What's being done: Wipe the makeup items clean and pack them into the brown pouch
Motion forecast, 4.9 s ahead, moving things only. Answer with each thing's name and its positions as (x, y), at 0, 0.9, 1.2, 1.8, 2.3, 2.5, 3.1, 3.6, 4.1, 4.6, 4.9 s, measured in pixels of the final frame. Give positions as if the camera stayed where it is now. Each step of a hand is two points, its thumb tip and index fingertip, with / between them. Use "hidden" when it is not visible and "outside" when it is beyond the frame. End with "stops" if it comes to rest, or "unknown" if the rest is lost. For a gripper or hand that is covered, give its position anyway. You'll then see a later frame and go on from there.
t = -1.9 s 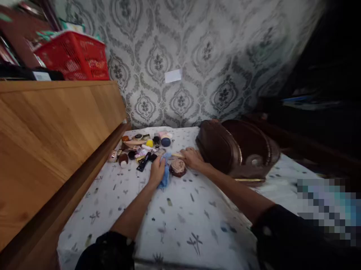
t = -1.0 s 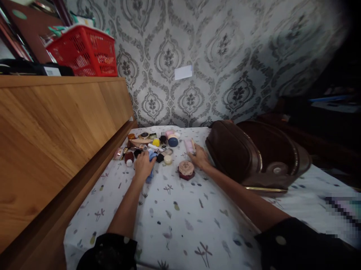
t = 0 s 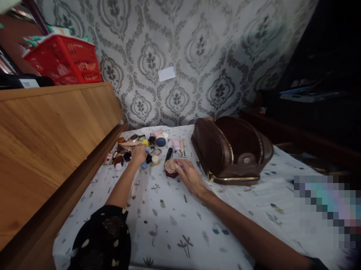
light blue cloth: (146, 157) (164, 151) (165, 158) (173, 165) (174, 163) (172, 162) (162, 167) stops
red jar with rose-gold lid: (171, 168) (174, 166) (175, 166) (180, 173) (179, 171) (176, 170) stops
left hand: (147, 150)/(148, 148) (163, 153)/(164, 152) (164, 151)/(169, 150) (179, 168)/(178, 161) (176, 166)/(177, 161) (169, 164)/(172, 157) (114, 152)/(111, 149) (110, 155)/(106, 153) (111, 161)/(111, 155) (121, 166)/(121, 159) (121, 164)/(120, 158)
right hand: (177, 165)/(173, 162) (172, 173)/(176, 157) (172, 173)/(175, 156) (173, 175)/(175, 169) (173, 174)/(175, 169) stops

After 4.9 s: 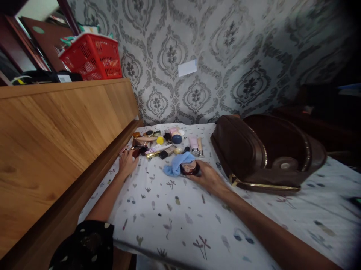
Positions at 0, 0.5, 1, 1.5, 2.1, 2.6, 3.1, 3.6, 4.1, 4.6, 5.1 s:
light blue cloth: (178, 164) (178, 164) (178, 164) (178, 164) (185, 160) (167, 164) (162, 161) (189, 162) (179, 164) (185, 175) (172, 173)
red jar with rose-gold lid: (190, 168) (190, 168) (189, 168) (190, 168) (193, 168) (194, 165) (192, 166) (194, 171) (193, 170) (196, 174) (187, 176)
left hand: (136, 157)/(135, 151) (150, 148)/(151, 139) (171, 153)/(171, 146) (173, 141)/(173, 139) (190, 169)/(191, 155) (167, 155)/(169, 155) (169, 151)/(165, 146) (187, 173)/(193, 163) (181, 167)/(181, 167) (190, 165)/(192, 164) (179, 161)/(176, 169)
right hand: (187, 174)/(189, 166) (188, 174)/(190, 167) (187, 175)/(189, 166) (187, 174)/(189, 166) (188, 174)/(190, 163) (189, 170)/(194, 159) (187, 173)/(192, 162) (187, 177)/(187, 164) (186, 176)/(187, 163) (187, 178)/(186, 168) (185, 186)/(182, 167)

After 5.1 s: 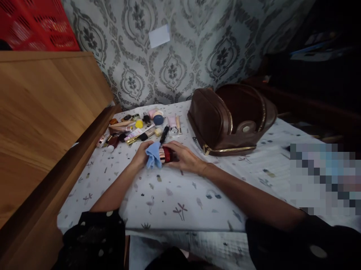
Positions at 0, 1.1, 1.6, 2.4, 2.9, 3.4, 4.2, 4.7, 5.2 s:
light blue cloth: (153, 154) (164, 152) (161, 153) (154, 152) (153, 150) (156, 150) (163, 151) (161, 151) (164, 151)
red jar with rose-gold lid: (165, 154) (174, 149) (169, 150) (164, 155) (167, 150) (168, 148) (175, 148) stops
left hand: (157, 142)/(155, 150) (167, 154)/(165, 139) (166, 154)/(164, 141) (158, 142)/(157, 147) (155, 139)/(155, 143) (158, 141)/(159, 145) (164, 148)/(167, 145) (162, 147)/(165, 145) (165, 150)/(168, 146)
right hand: (165, 164)/(160, 147) (176, 138)/(171, 150) (168, 151)/(164, 148) (165, 164)/(159, 141) (164, 160)/(164, 144) (169, 147)/(167, 137) (167, 156)/(174, 149) (170, 155)/(171, 146) (170, 156)/(170, 142)

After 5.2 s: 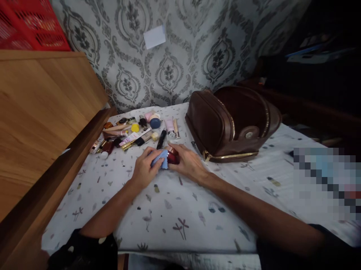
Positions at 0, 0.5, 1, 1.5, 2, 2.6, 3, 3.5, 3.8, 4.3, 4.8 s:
light blue cloth: (161, 158) (159, 158) (158, 157) (153, 155) (156, 156) (154, 154) (158, 156) (157, 152) (159, 154) stops
red jar with rose-gold lid: (173, 156) (171, 157) (170, 157) (165, 157) (166, 158) (164, 156) (170, 157) (168, 155) (170, 154) (171, 152) (174, 154)
left hand: (162, 158)/(165, 153) (161, 158)/(164, 151) (159, 155)/(163, 150) (155, 153)/(160, 149) (159, 158)/(164, 150) (157, 154)/(161, 147) (160, 159)/(164, 150) stops
right hand: (167, 163)/(167, 148) (168, 165)/(165, 154) (170, 166)/(164, 144) (168, 163)/(163, 146) (167, 156)/(166, 148) (169, 157)/(164, 143) (168, 151)/(169, 149) (169, 154)/(166, 144) (169, 152)/(168, 145) (170, 151)/(170, 145) (173, 145)/(169, 150)

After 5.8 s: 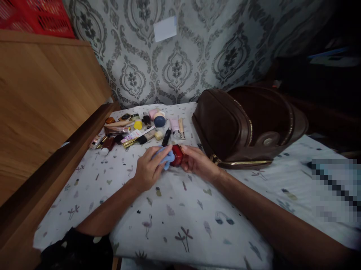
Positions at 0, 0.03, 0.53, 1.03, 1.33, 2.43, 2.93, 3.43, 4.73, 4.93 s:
light blue cloth: (166, 157) (165, 158) (166, 160) (161, 157) (163, 155) (159, 162) (160, 165) (161, 167) (181, 125) (213, 114)
red jar with rose-gold lid: (177, 155) (176, 156) (177, 154) (176, 156) (177, 154) (171, 164) (172, 161) (174, 158) (226, 117) (276, 74)
left hand: (164, 160)/(171, 147) (164, 159)/(169, 146) (161, 160)/(171, 160) (160, 155)/(165, 149) (162, 159)/(170, 151) (163, 154)/(161, 151) unknown
right hand: (181, 146)/(176, 154) (181, 146)/(176, 154) (183, 144)/(178, 155) (178, 147)/(175, 151) (178, 146)/(174, 149) (169, 172)/(165, 151) (168, 180)/(176, 165) (166, 170)/(172, 153) (217, 132)/(223, 104) (290, 70)/(278, 81)

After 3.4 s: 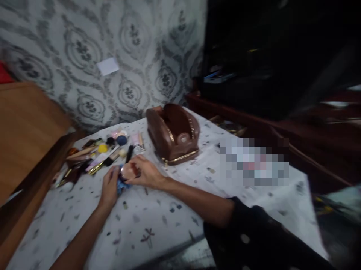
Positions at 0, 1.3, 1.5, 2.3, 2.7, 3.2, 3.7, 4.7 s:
light blue cloth: (121, 184) (122, 145) (142, 132) (148, 138) (149, 139) (150, 139) (151, 140) (124, 150)
red jar with rose-gold lid: (130, 172) (137, 137) (154, 108) (167, 117) (156, 127) (157, 129) (156, 127) hidden
left hand: (120, 166)/(123, 170) (115, 134)/(121, 131) (143, 122)/(145, 118) (149, 141)/(151, 135) (151, 142)/(153, 136) (151, 141)/(154, 136) (151, 141)/(154, 135) (146, 145)/(139, 137)
right hand: (125, 184)/(128, 168) (131, 148)/(135, 129) (155, 107)/(160, 110) (162, 122)/(166, 117) (152, 130)/(156, 128) (153, 131)/(158, 125) (153, 132)/(159, 124) (144, 168)/(138, 170)

